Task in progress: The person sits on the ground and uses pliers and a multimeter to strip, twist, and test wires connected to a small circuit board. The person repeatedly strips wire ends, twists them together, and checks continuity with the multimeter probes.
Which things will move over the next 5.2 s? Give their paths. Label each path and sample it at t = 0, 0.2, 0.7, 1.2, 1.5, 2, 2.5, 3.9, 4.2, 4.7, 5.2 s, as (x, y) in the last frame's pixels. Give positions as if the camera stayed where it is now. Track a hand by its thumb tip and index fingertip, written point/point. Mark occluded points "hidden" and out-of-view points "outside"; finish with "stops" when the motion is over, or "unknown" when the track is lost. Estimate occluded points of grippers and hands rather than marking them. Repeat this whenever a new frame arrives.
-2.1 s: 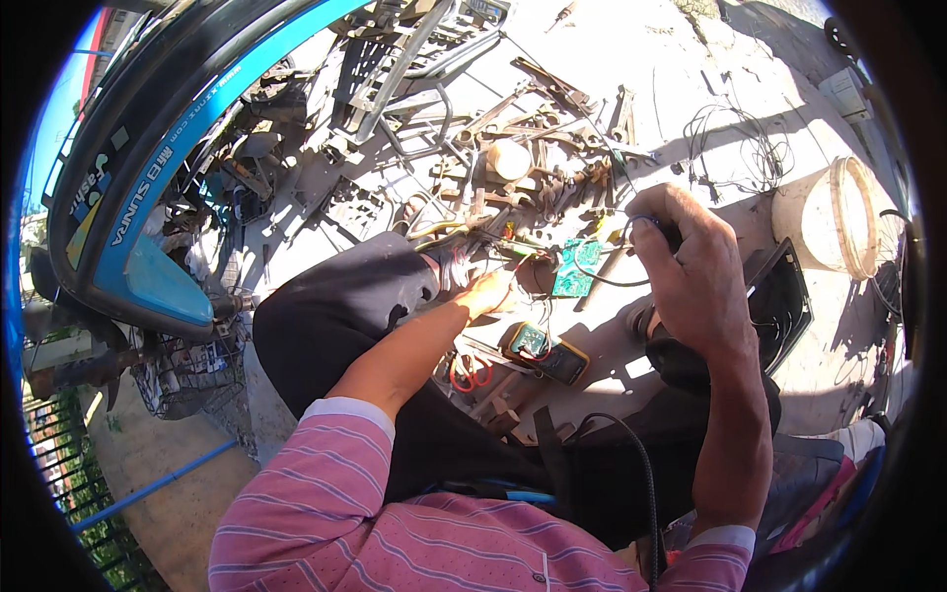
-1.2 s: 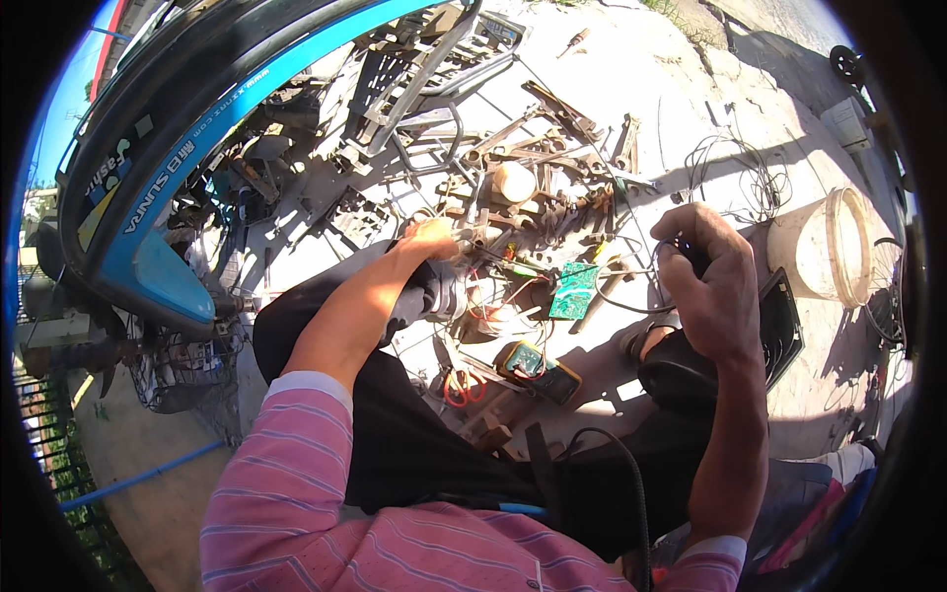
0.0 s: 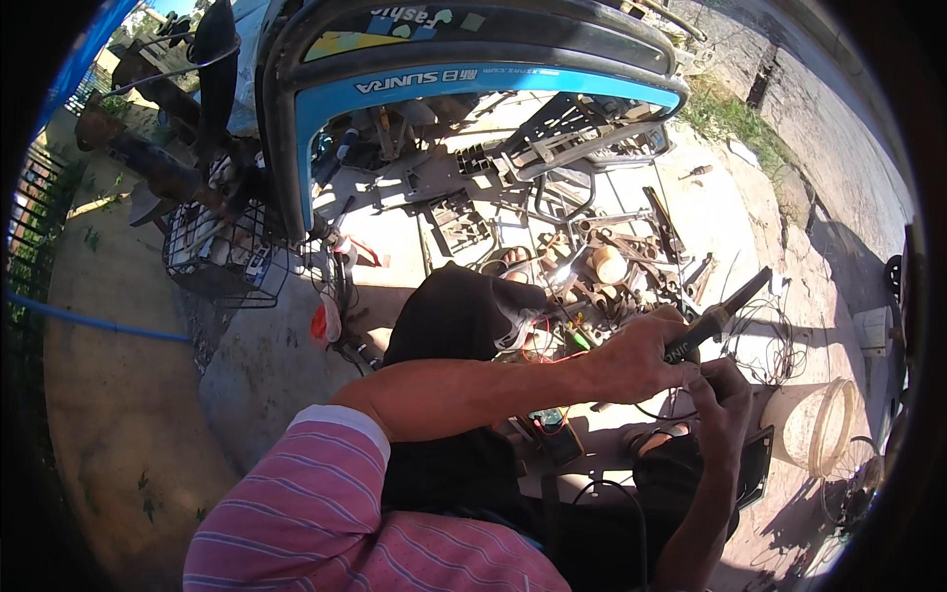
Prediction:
pliers with yellow and black handles: (710, 321) (713, 321) (739, 373) (758, 391) (852, 438) hidden (842, 520) (769, 385) (774, 364) (789, 370) (787, 406)
black power cable: (660, 417) (662, 423) (696, 417) (692, 425) (685, 422) hidden hidden hidden (658, 431) (682, 398) (701, 401)
left hand: (693, 377)/(681, 367) (696, 376)/(683, 367) (677, 407)/(675, 391) (672, 421)/(678, 400) (657, 400)/(665, 378) (640, 390)/(637, 374) (631, 395)/(642, 380) (685, 396)/(698, 383) (684, 372)/(688, 361) (676, 374)/(677, 362) (673, 413)/(675, 397)
right hand: (695, 376)/(695, 382) (696, 380)/(694, 385) (737, 369)/(732, 369) (735, 373)/(730, 373) (728, 371)/(724, 368) (710, 371)/(705, 362) (725, 375)/(713, 370) (676, 387)/(676, 378) (690, 376)/(689, 384) (717, 363)/(718, 371) (737, 361)/(739, 370)

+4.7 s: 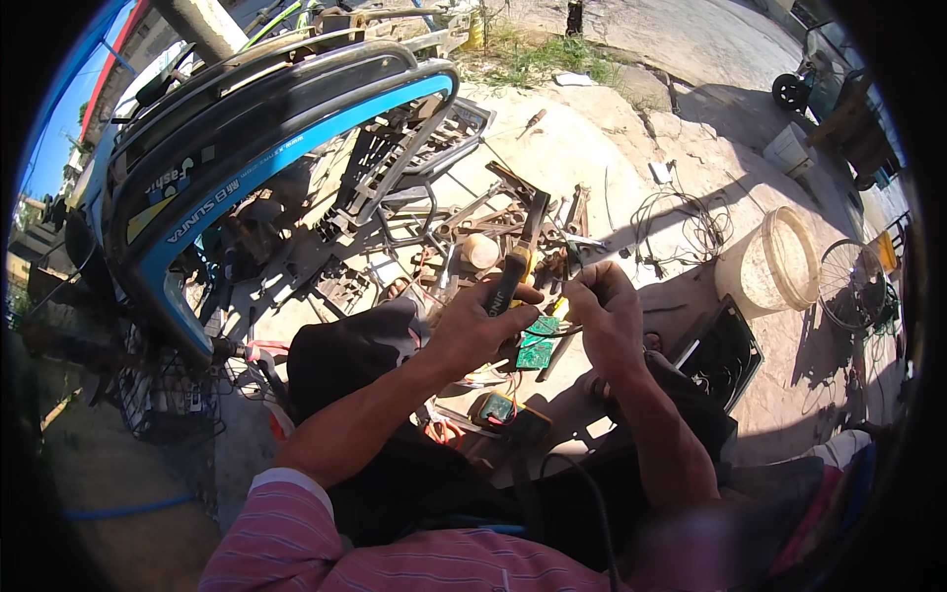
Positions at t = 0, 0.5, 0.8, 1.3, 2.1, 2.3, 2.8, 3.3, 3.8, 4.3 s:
pliers with yellow and black handles: (519, 259) (562, 293) (564, 296) (558, 300) (510, 305) (479, 257) (435, 333) (448, 311) (437, 291) (437, 291)
black power cable: (555, 334) (577, 326) (575, 328) (572, 340) (571, 355) (578, 353) (617, 327) (604, 318) (600, 317) (594, 322)
left hand: (533, 316)/(534, 305) (549, 353)/(553, 336) (551, 355)/(552, 340) (544, 350)/(538, 339) (525, 356)/(531, 356) (502, 281)/(512, 290) (431, 342)/(424, 338) (436, 327)/(430, 319) (487, 361)/(485, 354) (491, 382)/(494, 366)
right hand: (570, 283)/(579, 289) (591, 269)/(602, 275) (588, 272)/(598, 278) (584, 284)/(585, 292) (589, 281)/(578, 294) (611, 276)/(596, 286) (664, 252)/(649, 260) (653, 249)/(642, 255) (637, 255)/(628, 262) (623, 260)/(617, 263)

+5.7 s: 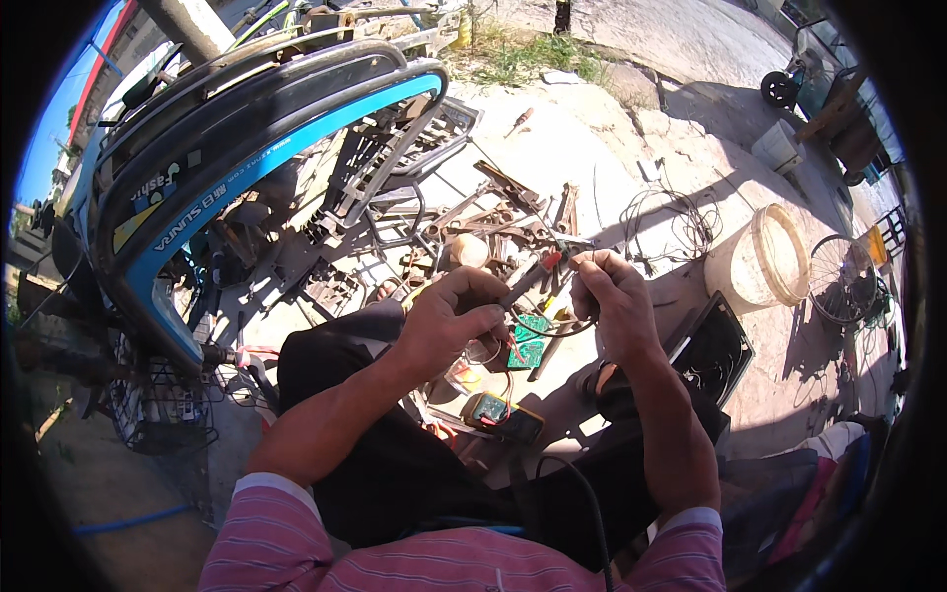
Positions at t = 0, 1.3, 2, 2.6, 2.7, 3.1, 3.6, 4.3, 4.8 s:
black power cable: (559, 333) (560, 357) (554, 359) (552, 359) (552, 359) (556, 359) (589, 336) (597, 381) (585, 366)
red multimeter probe: (531, 277) (541, 361) (534, 364) (527, 362) (527, 362) (530, 361) (579, 323) (625, 400) (598, 342)
black multimeter probe: hidden (548, 289) (551, 284) (547, 278) (548, 279) (552, 283) (513, 256) (538, 293) (577, 178)
left hand: (496, 312)/(500, 294) (516, 346)/(516, 337) (516, 297)/(517, 300) (524, 301)/(517, 298) (526, 305)/(518, 298) (529, 313)/(520, 295) (504, 294)/(507, 271) (543, 294)/(545, 314) (576, 217)/(582, 232)
right hand: (586, 261)/(576, 276) (560, 313)/(551, 318) (549, 318)/(546, 324) (544, 315)/(543, 322) (544, 315)/(542, 321) (547, 314)/(542, 318) (620, 275)/(610, 274) (683, 326)/(665, 325) (627, 294)/(618, 296)

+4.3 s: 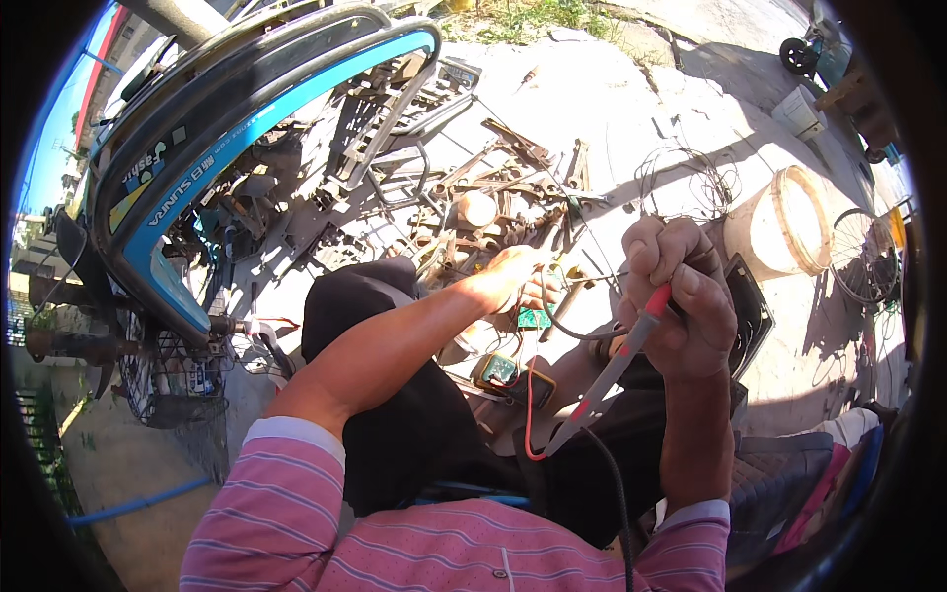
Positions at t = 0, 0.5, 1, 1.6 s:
black power cable: (586, 336) (584, 322) (590, 303) hidden
red multimeter probe: (618, 360) (599, 296) (603, 282) (493, 391)
black multimeter probe: (545, 249) (574, 122) (573, 235) (481, 168)
left hand: (550, 249)/(552, 271) (575, 162)/(582, 180) (553, 280)/(550, 277) (479, 179)/(495, 194)
right hand: (687, 275)/(666, 273) (630, 243)/(620, 246) (643, 219)/(631, 218) (475, 378)/(477, 377)

